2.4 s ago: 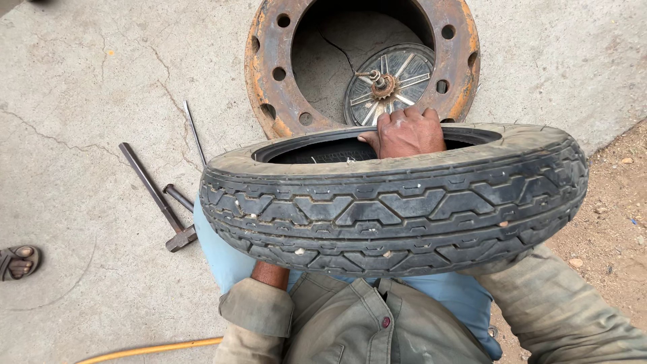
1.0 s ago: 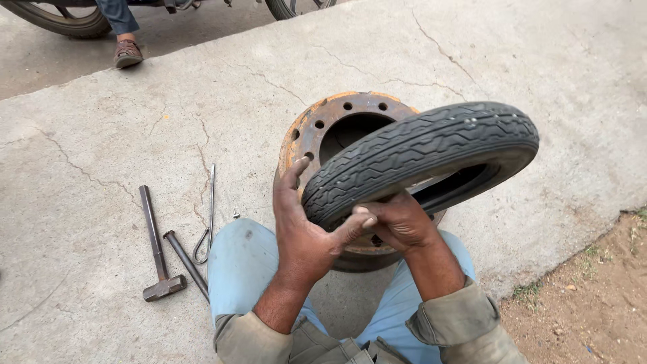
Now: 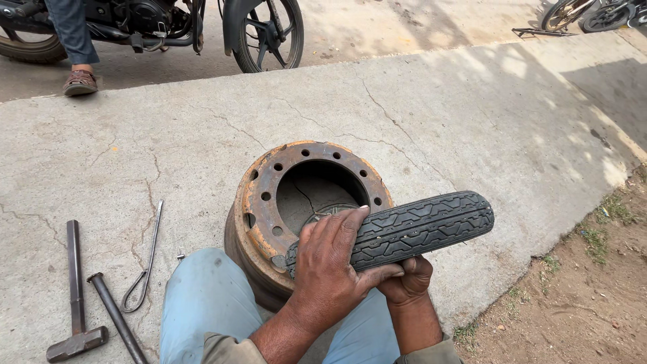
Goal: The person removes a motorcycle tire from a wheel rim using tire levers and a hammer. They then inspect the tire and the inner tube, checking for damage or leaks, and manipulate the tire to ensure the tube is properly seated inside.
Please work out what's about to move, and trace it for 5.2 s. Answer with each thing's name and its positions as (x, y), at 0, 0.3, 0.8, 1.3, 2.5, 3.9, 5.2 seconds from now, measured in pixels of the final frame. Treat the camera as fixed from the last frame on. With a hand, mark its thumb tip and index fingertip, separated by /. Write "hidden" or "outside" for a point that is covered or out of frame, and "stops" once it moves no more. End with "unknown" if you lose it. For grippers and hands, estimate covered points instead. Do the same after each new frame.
black rubber tire: (392, 233) (392, 238) (390, 238) (392, 240) (391, 214) (376, 197) (384, 210)
left hand: (400, 277)/(363, 210) (400, 283)/(365, 217) (398, 284)/(363, 218) (396, 288)/(360, 221) (404, 289)/(350, 230) (357, 183)/(365, 193) (362, 175)/(404, 196)
right hand: (411, 261)/(393, 229) (414, 268)/(393, 236) (416, 270)/(394, 232) (410, 276)/(393, 235) (423, 245)/(401, 221) (398, 230)/(363, 215) (422, 233)/(416, 216)

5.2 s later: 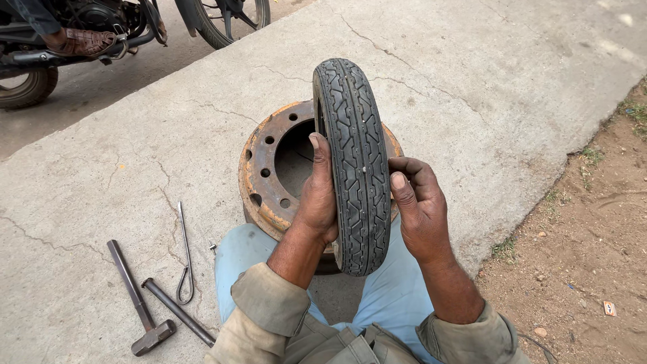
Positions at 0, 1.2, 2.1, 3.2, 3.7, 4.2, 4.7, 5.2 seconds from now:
black rubber tire: (353, 166) (344, 174) (337, 150) (342, 178) (345, 173) (340, 162) (334, 181) (343, 176)
left hand: (312, 138)/(371, 146) (294, 97)/(349, 110) (321, 126)/(354, 142) (309, 121)/(354, 134) (327, 138)/(361, 151) (315, 127)/(352, 139) (294, 103)/(339, 120) (319, 130)/(351, 137)
right hand: (398, 178)/(393, 162) (372, 247)/(376, 193) (373, 217)/(358, 200) (389, 217)/(369, 192) (387, 198)/(366, 177) (385, 205)/(358, 189) (384, 210)/(349, 202) (393, 198)/(361, 187)

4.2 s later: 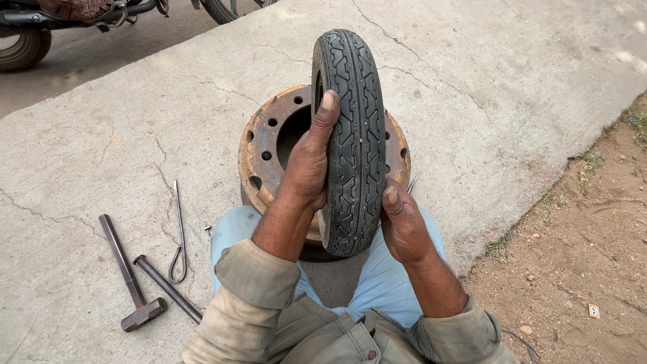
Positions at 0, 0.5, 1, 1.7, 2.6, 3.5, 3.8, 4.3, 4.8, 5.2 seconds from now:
black rubber tire: (350, 142) (343, 160) (352, 155) (349, 141) (342, 142) (345, 144) (347, 161) (347, 157) (353, 150) (352, 150)
left hand: (328, 101)/(364, 118) (307, 75)/(353, 97) (332, 104)/(363, 116) (336, 111)/(363, 125) (298, 101)/(363, 120) (301, 79)/(357, 100) (297, 77)/(354, 88) (302, 90)/(361, 103) (348, 132)/(356, 145) (336, 138)/(354, 147)
right hand: (393, 188)/(365, 172) (393, 193)/(356, 184) (403, 181)/(369, 169) (384, 185)/(362, 174) (382, 197)/(363, 186) (385, 200)/(357, 184) (397, 198)/(369, 179) (397, 201)/(369, 178) (393, 173)/(366, 161) (377, 186)/(355, 170)

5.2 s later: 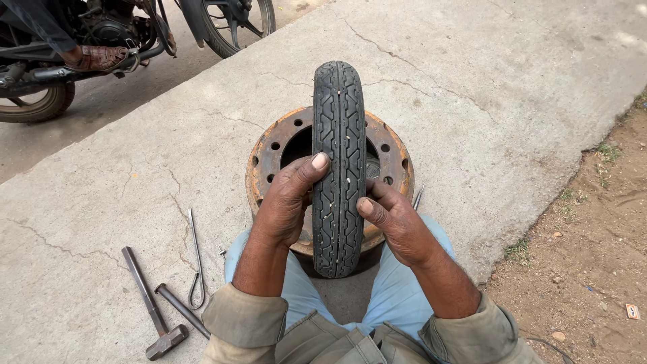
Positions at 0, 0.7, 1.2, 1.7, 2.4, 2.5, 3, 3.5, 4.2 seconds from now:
black rubber tire: (339, 169) (331, 169) (336, 150) (334, 170) (331, 166) (332, 164) (336, 159) (336, 189) (332, 180)
left hand: (319, 160)/(341, 165) (303, 156)/(333, 165) (310, 164)/(341, 173) (312, 158)/(339, 164) (295, 144)/(333, 151) (296, 149)/(333, 154) (315, 163)/(339, 169) (315, 163)/(338, 167) (303, 152)/(335, 160)
right hand: (365, 202)/(346, 187) (346, 232)/(335, 202) (360, 214)/(350, 191) (383, 190)/(359, 175) (367, 211)/(349, 190) (370, 203)/(352, 185) (374, 192)/(356, 178) (384, 181)/(356, 179) (379, 200)/(357, 184)

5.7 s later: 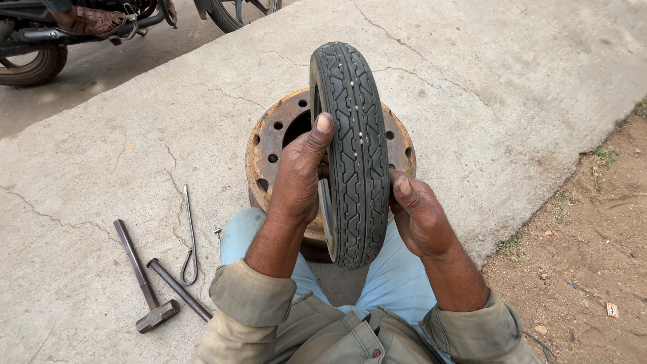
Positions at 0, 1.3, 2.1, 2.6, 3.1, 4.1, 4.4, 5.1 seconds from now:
black rubber tire: (350, 154) (353, 143) (360, 166) (355, 161) (352, 158) (354, 153) (354, 144) (356, 158)
left hand: (319, 126)/(347, 142) (338, 139)/(354, 149) (341, 130)/(356, 145) (329, 120)/(349, 143) (335, 139)/(348, 150) (330, 128)/(357, 145) (331, 133)/(352, 155) (333, 126)/(357, 142)
right hand: (404, 182)/(366, 176) (403, 177)/(372, 172) (413, 168)/(378, 161) (405, 176)/(371, 175) (405, 169)/(371, 166) (398, 190)/(369, 182) (396, 186)/(366, 181) (401, 186)/(367, 179)

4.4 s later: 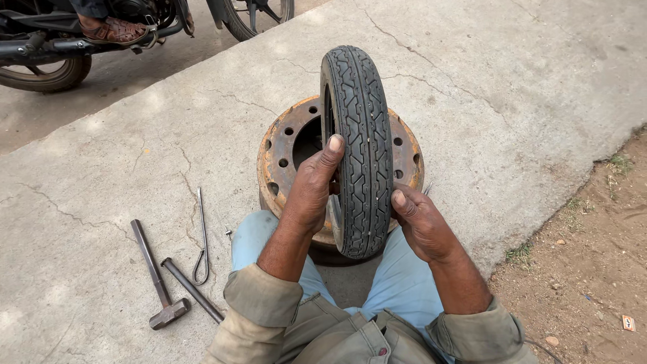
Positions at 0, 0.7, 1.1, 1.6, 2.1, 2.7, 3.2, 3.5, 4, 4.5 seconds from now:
black rubber tire: (358, 152) (360, 165) (359, 165) (357, 156) (358, 158) (360, 164) (360, 169) (360, 161) (367, 168) (369, 178)
left hand: (335, 141)/(356, 163) (336, 135)/(361, 149) (331, 134)/(361, 145) (331, 146)/(355, 159) (331, 148)/(356, 159) (335, 132)/(362, 147) (343, 129)/(366, 147) (341, 141)/(362, 153) (351, 150)/(363, 157) (352, 146)/(366, 146)
right hand: (400, 192)/(371, 187) (405, 192)/(372, 186) (404, 189)/(372, 182) (400, 189)/(377, 180) (398, 192)/(374, 180) (412, 181)/(380, 172) (409, 186)/(380, 182) (412, 186)/(377, 182) (414, 179)/(378, 182) (417, 173)/(382, 169)

